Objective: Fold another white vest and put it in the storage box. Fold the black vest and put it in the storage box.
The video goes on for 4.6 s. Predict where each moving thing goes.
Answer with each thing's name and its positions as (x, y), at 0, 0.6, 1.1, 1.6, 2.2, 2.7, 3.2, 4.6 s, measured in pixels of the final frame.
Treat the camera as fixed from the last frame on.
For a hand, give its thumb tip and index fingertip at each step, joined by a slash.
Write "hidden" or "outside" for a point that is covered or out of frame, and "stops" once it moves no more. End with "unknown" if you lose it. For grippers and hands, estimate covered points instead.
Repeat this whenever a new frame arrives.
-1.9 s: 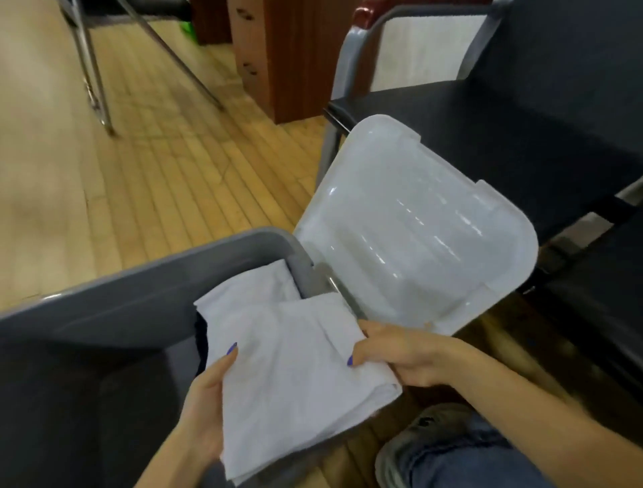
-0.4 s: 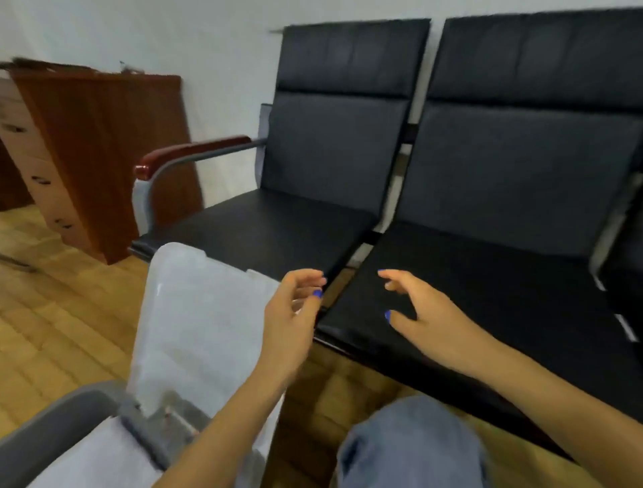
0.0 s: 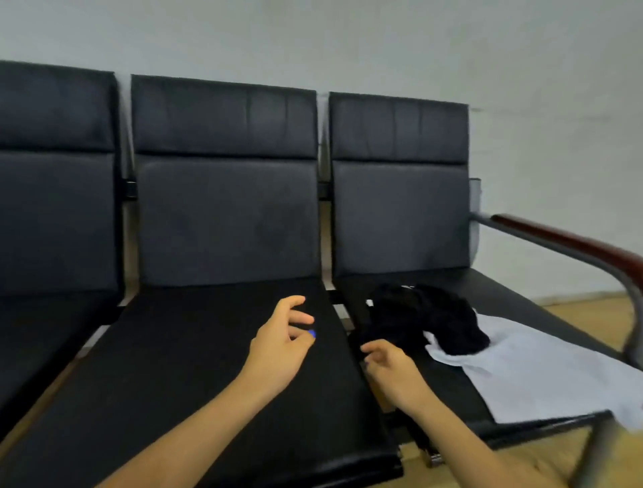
black vest: (420, 316) (420, 316) (413, 310) (296, 325) (203, 351) (171, 395) (229, 399) (231, 405)
left hand: (310, 329)/(313, 299) (341, 395)/(337, 365) (327, 354)/(327, 335) (264, 318)/(270, 338) (85, 338)/(114, 326) (152, 332)/(90, 305) (218, 345)/(223, 349) (267, 360)/(282, 354)
right hand: (368, 369)/(356, 356) (404, 305)/(421, 312) (375, 295)/(374, 294) (238, 375)/(237, 369) (255, 372)/(261, 332) (232, 424)/(243, 410) (287, 381)/(297, 369) (289, 318)/(261, 335)

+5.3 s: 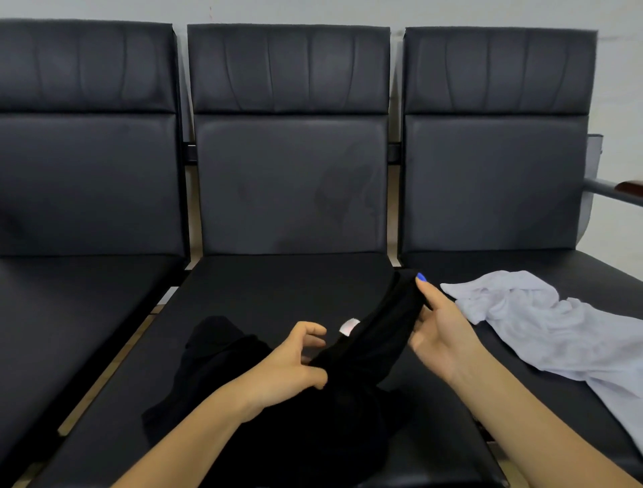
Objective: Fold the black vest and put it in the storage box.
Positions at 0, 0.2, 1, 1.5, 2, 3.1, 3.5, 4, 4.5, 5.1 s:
black vest: (306, 408) (312, 410) (306, 392) (308, 383) (314, 383) (312, 406) (301, 419) (296, 418) (300, 417) (305, 414)
left hand: (329, 382)/(334, 334) (325, 360)/(328, 355) (312, 317)/(313, 331) (294, 315)/(291, 324) (274, 280)/(293, 303) (352, 315)/(347, 325) (300, 291)/(296, 321) (300, 294)/(306, 310) (293, 314)/(302, 310) (292, 304)/(307, 317)
right hand: (407, 278)/(395, 278) (428, 280)/(414, 281) (434, 286)/(421, 283) (435, 289)/(429, 286) (436, 288)/(426, 286) (348, 310)/(323, 318) (337, 326)/(327, 314) (339, 338)/(356, 338) (362, 323)/(365, 324) (392, 332)/(377, 330)

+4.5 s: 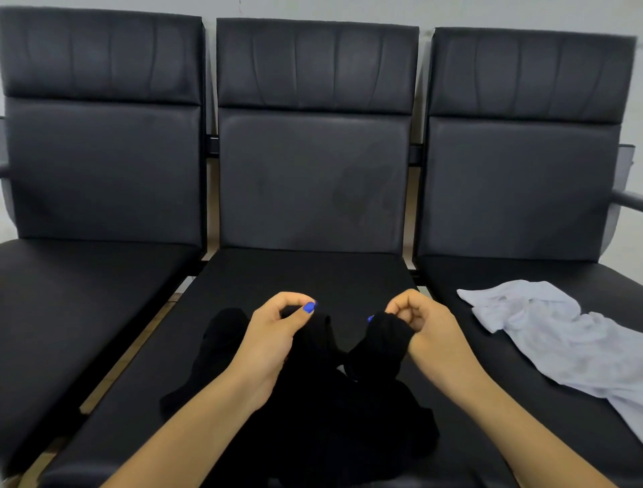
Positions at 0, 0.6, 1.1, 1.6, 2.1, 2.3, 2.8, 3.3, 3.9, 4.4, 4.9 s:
black vest: (316, 413) (322, 411) (322, 414) (317, 414) (314, 418) (313, 421) (318, 424) (313, 420) hidden hidden outside
left hand: (313, 310)/(323, 307) (314, 301)/(328, 314) (299, 285)/(299, 282) (306, 301)/(313, 300) (330, 325)/(336, 347) (347, 326)/(352, 355) (357, 338)/(363, 353) (289, 296)/(295, 283) unknown
right hand: (380, 324)/(385, 326) (412, 335)/(396, 332) (397, 315)/(419, 343) (387, 349)/(375, 343) (376, 334)/(370, 324) (370, 332)/(363, 313) (362, 344)/(350, 325) (459, 257)/(456, 263) unknown

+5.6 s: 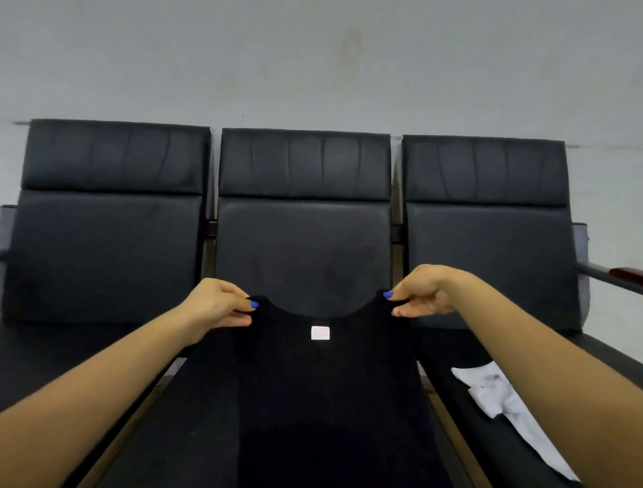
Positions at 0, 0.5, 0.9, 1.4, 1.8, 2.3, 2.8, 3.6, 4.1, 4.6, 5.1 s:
black vest: (330, 428) (301, 408) (305, 420) outside outside outside outside outside outside outside outside
left hand: (251, 311)/(251, 307) (269, 325)/(267, 326) (262, 327)/(262, 309) outside/(237, 452) (185, 464)/(191, 438) (109, 454)/(119, 440) (219, 465)/(200, 427) (122, 471)/outside outside (237, 448)/(222, 410) (234, 452)/(210, 411)
right hand: (392, 301)/(390, 301) (339, 327)/(344, 325) (340, 316)/(346, 305) (390, 426)/(412, 407) (417, 444)/(414, 455) (410, 430)/(409, 399) (440, 400)/(427, 388) (424, 436)/(454, 460) (463, 454)/(469, 460) (392, 414)/(390, 399) (371, 381)/(381, 385)

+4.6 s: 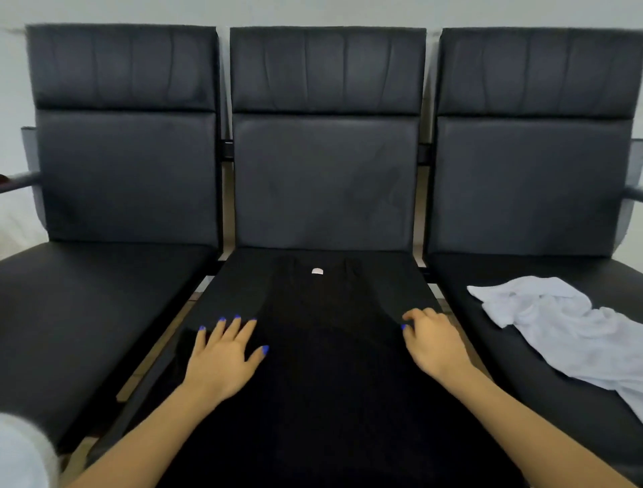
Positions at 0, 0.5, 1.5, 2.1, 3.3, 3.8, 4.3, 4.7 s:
black vest: (327, 387) (324, 383) (319, 341) (318, 345) (324, 317) (315, 342) outside (304, 468)
left hand: (266, 341)/(251, 312) (263, 343)/(240, 313) (281, 267)/(279, 254) (272, 249)/(277, 250) (275, 217)/(280, 214) (230, 191)/(235, 188) outside/(183, 428) outside
right hand: (406, 321)/(405, 310) (387, 294)/(397, 299) (355, 254)/(350, 247) (354, 261)/(358, 258) (356, 221)/(359, 218) (406, 192)/(415, 193) (417, 422)/(437, 419) outside

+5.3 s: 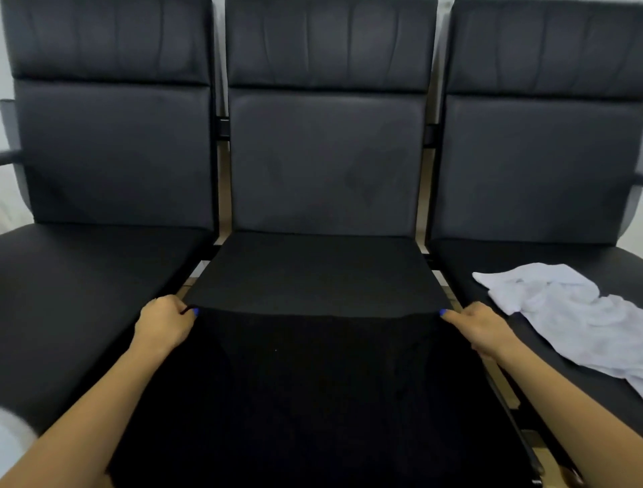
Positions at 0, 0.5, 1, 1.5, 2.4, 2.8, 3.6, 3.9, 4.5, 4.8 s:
black vest: (321, 397) (319, 399) (318, 399) (318, 400) (318, 397) (319, 396) (317, 397) (321, 402) (331, 387) (318, 337)
left hand: (195, 311)/(181, 325) (191, 293)/(180, 301) (181, 311)/(171, 292) (204, 288)/(191, 312) (193, 294)/(188, 305) (186, 308)/(193, 293) (183, 303)/(185, 299) (192, 332)/(190, 329) (163, 278)/(162, 269) (157, 237)/(156, 222)
right hand: (439, 312)/(468, 327) (448, 298)/(451, 302) (477, 320)/(467, 303) (451, 329)/(454, 326) (460, 318)/(447, 302) (467, 321)/(456, 296) (453, 323)/(465, 316) (466, 336)/(456, 327) (480, 287)/(475, 283) (466, 231)/(466, 226)

